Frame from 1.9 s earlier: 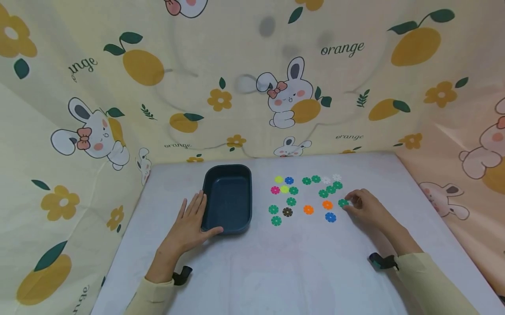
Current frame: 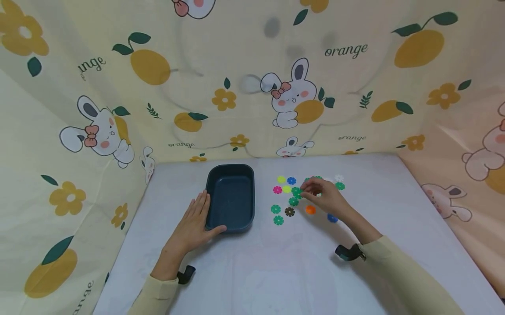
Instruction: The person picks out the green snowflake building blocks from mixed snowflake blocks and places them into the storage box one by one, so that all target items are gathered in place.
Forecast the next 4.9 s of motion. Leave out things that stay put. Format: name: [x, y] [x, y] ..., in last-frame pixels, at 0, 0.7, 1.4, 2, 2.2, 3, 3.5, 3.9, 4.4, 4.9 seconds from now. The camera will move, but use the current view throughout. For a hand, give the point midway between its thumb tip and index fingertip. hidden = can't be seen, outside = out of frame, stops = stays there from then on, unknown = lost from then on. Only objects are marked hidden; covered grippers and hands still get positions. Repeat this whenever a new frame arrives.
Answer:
green snowflake block: [299, 194] [260, 194] [231, 201] [220, 207] [220, 210] stops
right hand: [306, 192] [267, 192] [237, 198] [226, 203] [226, 205] [225, 208] [224, 202] [237, 196] [266, 195] [280, 213]

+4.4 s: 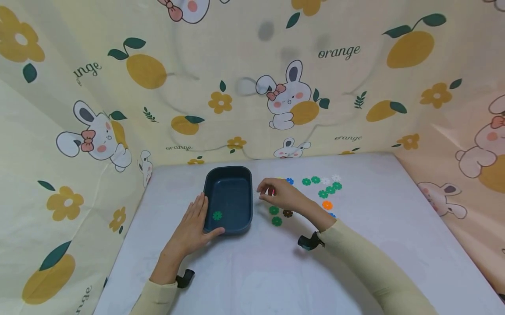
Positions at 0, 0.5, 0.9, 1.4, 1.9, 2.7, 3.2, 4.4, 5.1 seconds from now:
green snowflake block: [276, 221] [276, 221] [276, 221] [276, 221] [275, 221] [262, 209] [240, 204] [225, 216] [227, 217]
right hand: [264, 196] [278, 214] [281, 220] [281, 221] [280, 221] [268, 207] [245, 201] [229, 212] [230, 210]

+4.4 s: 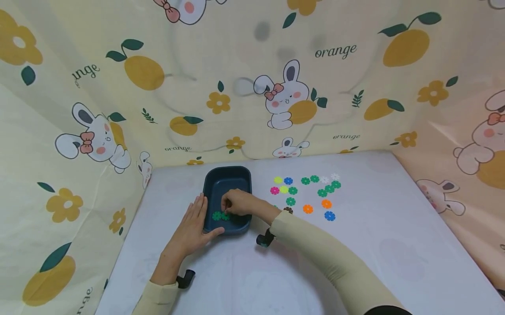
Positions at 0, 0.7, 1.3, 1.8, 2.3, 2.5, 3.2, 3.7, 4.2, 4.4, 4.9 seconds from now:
green snowflake block: [273, 209] [273, 209] [273, 209] [273, 209] [273, 209] [273, 209] [272, 209] [272, 209] [268, 205] [265, 201] [252, 196]
right hand: [229, 212] [230, 210] [240, 201] [260, 197] [273, 204] [276, 207] [278, 210] [277, 209] [275, 203] [271, 198] [257, 194]

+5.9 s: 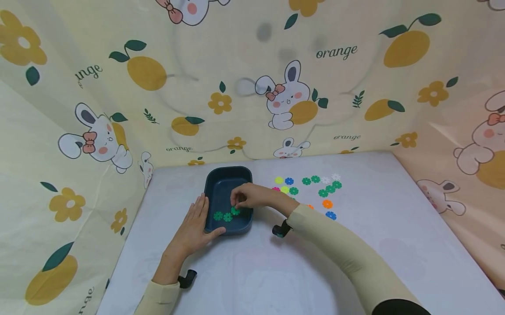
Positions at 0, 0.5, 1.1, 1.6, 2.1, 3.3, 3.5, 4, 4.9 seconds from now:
green snowflake block: hidden [291, 201] [291, 201] [291, 201] [291, 201] [291, 201] [291, 201] [291, 200] [275, 195]
right hand: [239, 207] [240, 212] [241, 211] [242, 203] [265, 195] [297, 201] [297, 201] [297, 201] [282, 193]

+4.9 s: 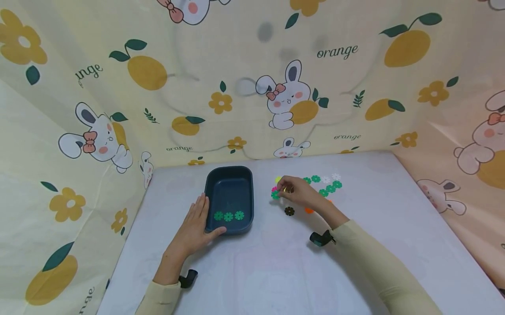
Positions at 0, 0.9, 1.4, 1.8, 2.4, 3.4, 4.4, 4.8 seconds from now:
green snowflake block: [275, 194] [235, 191] [223, 197] [219, 201] [218, 205] stops
right hand: [282, 193] [242, 189] [230, 194] [226, 198] [225, 201] [231, 193] [286, 183] [298, 187]

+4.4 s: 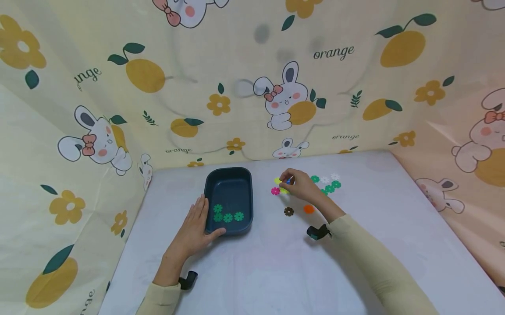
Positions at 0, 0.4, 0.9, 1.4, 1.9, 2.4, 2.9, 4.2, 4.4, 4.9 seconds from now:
green snowflake block: [293, 191] [293, 191] [293, 190] [294, 191] [290, 191] [274, 188] [250, 190] [225, 205] stops
right hand: [285, 183] [297, 187] [298, 191] [299, 191] [296, 189] [280, 186] [256, 189] [231, 201] stops

